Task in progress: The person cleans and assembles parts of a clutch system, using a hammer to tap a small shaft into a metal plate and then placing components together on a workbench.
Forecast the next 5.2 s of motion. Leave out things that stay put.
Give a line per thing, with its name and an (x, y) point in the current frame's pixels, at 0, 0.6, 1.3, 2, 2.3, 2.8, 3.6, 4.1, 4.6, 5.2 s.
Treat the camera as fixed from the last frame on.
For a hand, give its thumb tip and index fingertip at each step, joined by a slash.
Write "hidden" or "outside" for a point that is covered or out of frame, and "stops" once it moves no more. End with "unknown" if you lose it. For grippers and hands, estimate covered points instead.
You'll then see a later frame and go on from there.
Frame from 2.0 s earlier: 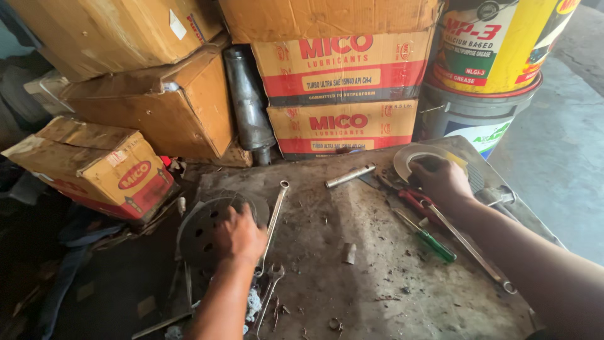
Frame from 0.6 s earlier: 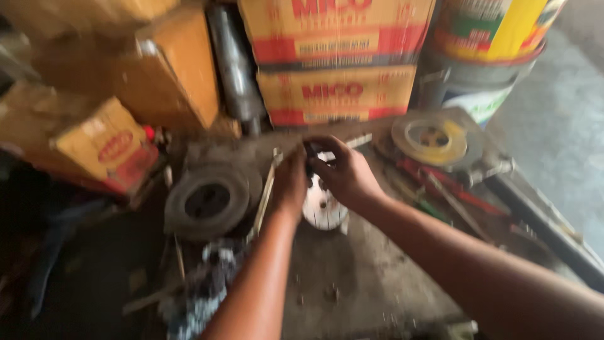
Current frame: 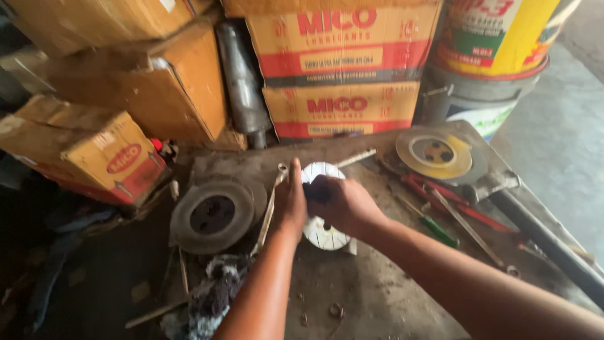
grooved clutch friction disc with holes: (326, 206) (322, 202) (322, 211) (320, 210) (324, 215) (325, 219) (322, 204) (326, 211) (329, 216) (331, 201)
small dark scrubbing rag: (318, 193) (311, 231) (332, 188) (321, 228) (320, 210) (337, 206) (310, 238) (347, 169) (326, 182) (332, 165)
left hand: (295, 159)/(305, 169) (291, 171)/(299, 178) (301, 173)/(302, 175) (300, 173)/(303, 181) (305, 174)/(304, 179) (304, 179)/(305, 186) (298, 177)/(300, 188) (305, 171)/(313, 183) (304, 169)/(307, 175) (314, 163)/(313, 165)
right hand: (312, 199)/(314, 191) (316, 234)/(305, 217) (327, 192)/(330, 176) (331, 238)/(335, 224) (314, 212)/(315, 200) (331, 212)/(330, 197) (315, 256)/(311, 238) (346, 179)/(349, 171) (330, 182)/(330, 169) (334, 166)/(338, 153)

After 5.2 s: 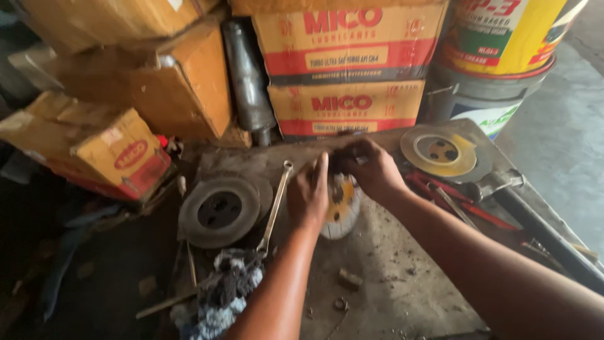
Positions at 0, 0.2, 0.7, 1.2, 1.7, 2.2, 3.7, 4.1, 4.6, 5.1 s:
grooved clutch friction disc with holes: (338, 198) (330, 192) (333, 193) (336, 190) (323, 187) (333, 200) (335, 200) (335, 202) (327, 197) (337, 198)
small dark scrubbing rag: (340, 162) (332, 155) (332, 153) (339, 147) (341, 182) (339, 166) (335, 165) (335, 172) (309, 166) (325, 170)
left hand: (322, 160)/(320, 162) (319, 151)/(328, 165) (319, 148)/(332, 167) (325, 155)/(334, 163) (298, 152)/(309, 162) (330, 156)/(334, 168) (324, 155)/(337, 172) (322, 150)/(326, 161) (315, 159)/(319, 168) (333, 159)/(337, 177)
right hand: (342, 164)/(346, 151) (331, 161)/(333, 144) (328, 158)/(331, 144) (339, 157)/(343, 143) (345, 191)/(346, 181) (336, 166)/(336, 155) (333, 165)/(329, 157) (327, 170)/(326, 165) (323, 162)/(321, 133) (345, 165)/(336, 133)

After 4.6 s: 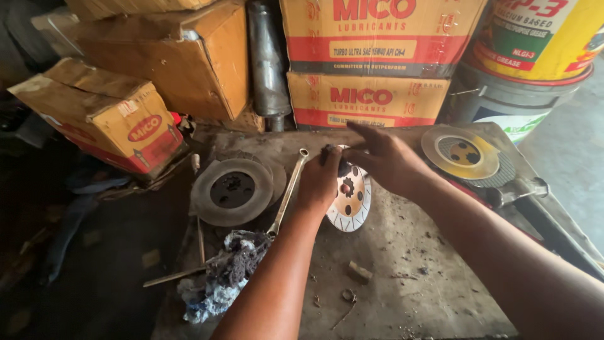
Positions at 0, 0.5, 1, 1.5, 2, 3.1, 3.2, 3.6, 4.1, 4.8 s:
grooved clutch friction disc with holes: (348, 190) (359, 191) (362, 185) (329, 230) (350, 192) (357, 194) (359, 192) (351, 195) stops
small dark scrubbing rag: (332, 157) (349, 161) (349, 159) (317, 201) (340, 164) (348, 165) (354, 164) (353, 166) (355, 162) (351, 174)
left hand: (340, 150)/(341, 160) (359, 151)/(361, 169) (355, 147)/(359, 158) (325, 189)/(328, 202) (350, 155)/(350, 169) (358, 152)/(357, 170) (351, 147)/(356, 165) (335, 145)/(346, 162) (343, 139)/(355, 171) (332, 143)/(350, 165)
right hand: (350, 153)/(349, 124) (373, 157)/(366, 124) (373, 148)/(368, 120) (370, 135)/(365, 112) (374, 134)/(365, 115) (396, 138)/(380, 128) (386, 142)/(374, 126) (348, 177)/(346, 156) (345, 167)/(348, 157) (350, 168)/(348, 160)

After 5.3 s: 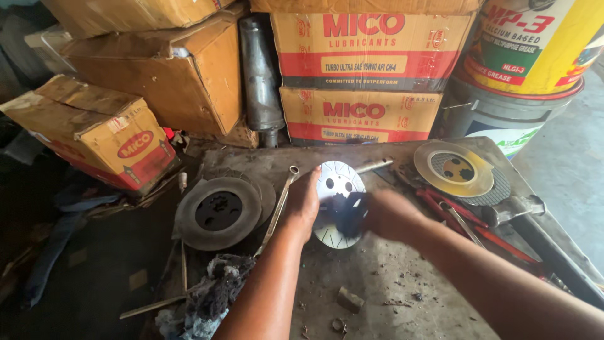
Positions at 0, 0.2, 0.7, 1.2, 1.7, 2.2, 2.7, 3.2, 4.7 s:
grooved clutch friction disc with holes: (338, 204) (342, 211) (343, 213) (342, 212) (344, 213) (346, 214) (336, 214) (332, 199) (311, 165)
small dark scrubbing rag: (349, 213) (348, 182) (345, 182) (347, 188) (346, 184) (346, 181) (333, 198) (372, 204) (323, 224)
left hand: (315, 169)/(322, 176) (325, 169)/(330, 173) (331, 177)/(332, 184) (331, 176)/(328, 183) (333, 180)/(338, 188) (340, 187)/(342, 190) (324, 173)/(334, 176) (303, 167)/(313, 169) (287, 145)/(308, 146)
right hand: (353, 228)/(352, 217) (356, 178)/(357, 162) (347, 193)/(346, 177) (355, 186)/(359, 179) (347, 188)/(345, 173) (355, 169)/(352, 164) (325, 204)/(331, 193) (376, 213)/(374, 203) (330, 236)/(329, 231)

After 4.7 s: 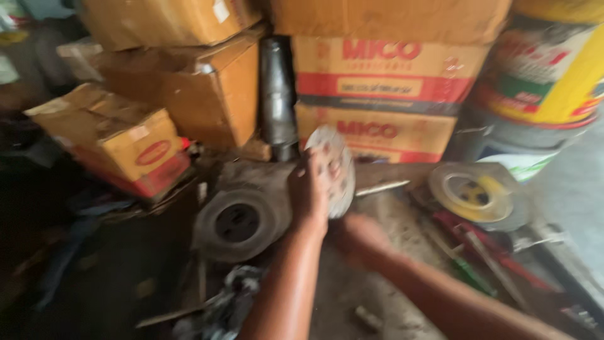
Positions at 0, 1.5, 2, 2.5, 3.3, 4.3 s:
grooved clutch friction disc with holes: (332, 172) (344, 200) (350, 227) (354, 223) (356, 210) (357, 219)
small dark scrubbing rag: (337, 231) (390, 173) (359, 192) (357, 190) (347, 241) (353, 217)
left hand: (310, 152)/(329, 154) (327, 169)/(335, 189) (342, 183)/(336, 209) (331, 177)/(337, 198) (330, 180)/(344, 190) (337, 178)/(340, 199)
right hand: (344, 243)/(343, 239) (394, 171)/(386, 168) (362, 200)/(361, 185) (370, 187)/(369, 179) (353, 248)/(357, 238) (348, 230)/(352, 209)

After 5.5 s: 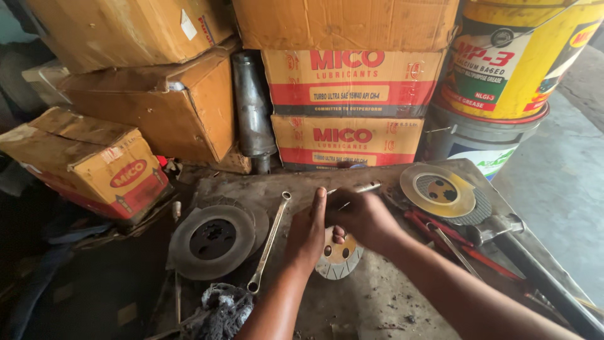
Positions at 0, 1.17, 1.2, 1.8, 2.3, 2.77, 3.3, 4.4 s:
grooved clutch friction disc with holes: (339, 240) (337, 222) (336, 221) (337, 223) (337, 222) (337, 224) (341, 235) (339, 235)
small dark scrubbing rag: (335, 212) (330, 245) (331, 239) (329, 255) (329, 252) (329, 252) (346, 203) (354, 220)
left hand: (320, 191)/(342, 208) (312, 197)/(326, 209) (312, 198)/(326, 208) (314, 198)/(327, 208) (312, 197)/(322, 204) (312, 198)/(323, 208) (335, 209)/(343, 215) (332, 207)/(324, 212)
right hand: (327, 217)/(327, 213) (324, 260)/(322, 246) (323, 258)/(320, 242) (331, 265)/(329, 259) (335, 269)/(339, 255) (331, 271)/(326, 251) (349, 205)/(348, 193) (357, 216)/(356, 216)

